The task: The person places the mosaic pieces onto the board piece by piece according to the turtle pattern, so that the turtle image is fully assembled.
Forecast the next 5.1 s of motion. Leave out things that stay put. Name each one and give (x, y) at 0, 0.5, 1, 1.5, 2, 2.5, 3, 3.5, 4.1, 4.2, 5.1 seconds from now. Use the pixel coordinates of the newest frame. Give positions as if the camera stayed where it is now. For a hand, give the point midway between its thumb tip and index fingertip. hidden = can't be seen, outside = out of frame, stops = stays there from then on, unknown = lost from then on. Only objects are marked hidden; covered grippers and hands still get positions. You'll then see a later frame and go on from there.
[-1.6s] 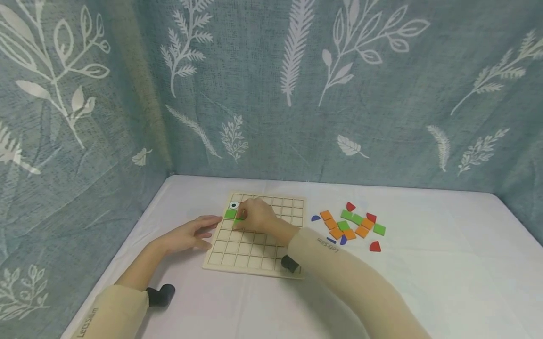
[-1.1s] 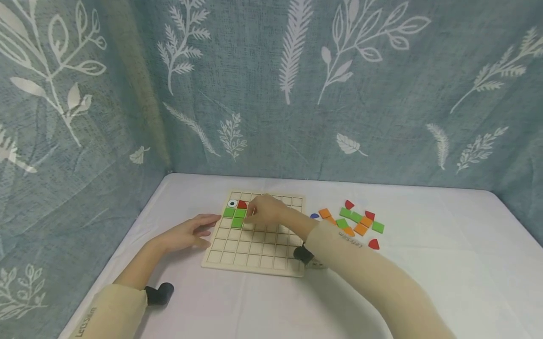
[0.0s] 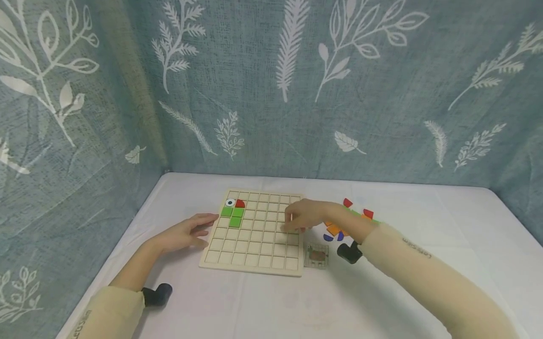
right hand: (276, 227) (308, 221) (336, 231) (355, 238) (357, 241) (357, 240) (356, 240) (356, 241) (356, 245) stops

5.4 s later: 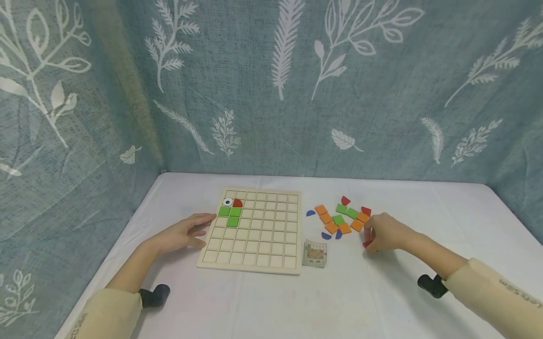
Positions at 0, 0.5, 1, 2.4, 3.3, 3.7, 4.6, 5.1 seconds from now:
red quarter-circle mosaic tile: (367, 244) (365, 240) (368, 234) (330, 226) (275, 219) (250, 222) (226, 231) (226, 231)
right hand: (351, 244) (350, 240) (354, 235) (321, 227) (266, 222) (242, 225) (218, 233) (219, 234)

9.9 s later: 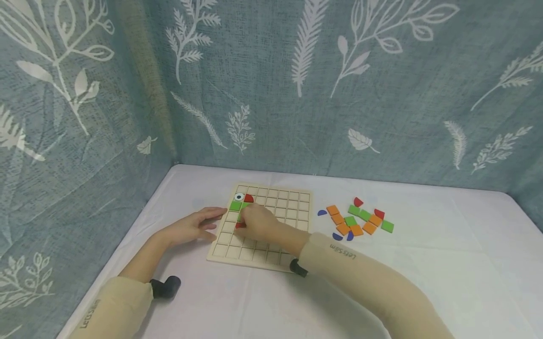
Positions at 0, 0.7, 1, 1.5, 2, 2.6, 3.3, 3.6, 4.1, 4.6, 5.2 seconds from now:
right hand: (232, 228) (229, 226) (227, 228) (228, 229) (227, 230) (228, 227) (229, 228) (230, 226) (233, 210) (277, 209) (314, 207)

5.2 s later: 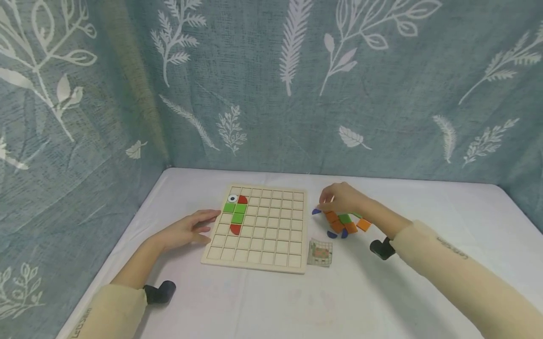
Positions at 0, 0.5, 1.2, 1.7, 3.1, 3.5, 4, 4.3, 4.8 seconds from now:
red quarter-circle mosaic tile: (350, 199) (350, 199) (350, 199) (351, 200) (360, 197) (363, 195) (362, 195) (353, 194) (327, 193)
right hand: (308, 206) (318, 205) (340, 197) (338, 201) (343, 199) (347, 200) (345, 199) (337, 198) (312, 196)

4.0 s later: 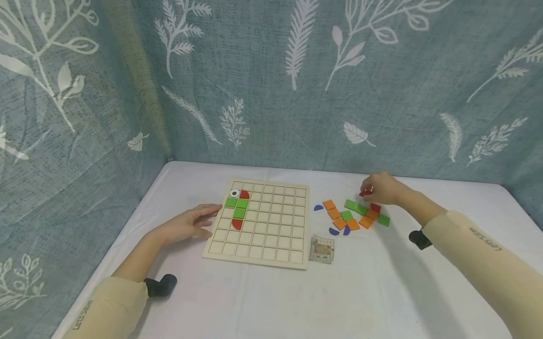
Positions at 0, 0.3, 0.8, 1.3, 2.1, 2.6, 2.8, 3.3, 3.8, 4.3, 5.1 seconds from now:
red quarter-circle mosaic tile: (366, 193) (357, 191) (330, 189) (304, 189) (266, 200) (257, 201) (255, 202) stops
right hand: (348, 196) (340, 195) (315, 193) (290, 194) (253, 203) (243, 204) (241, 205) (242, 205) (241, 206) (242, 204) (284, 202)

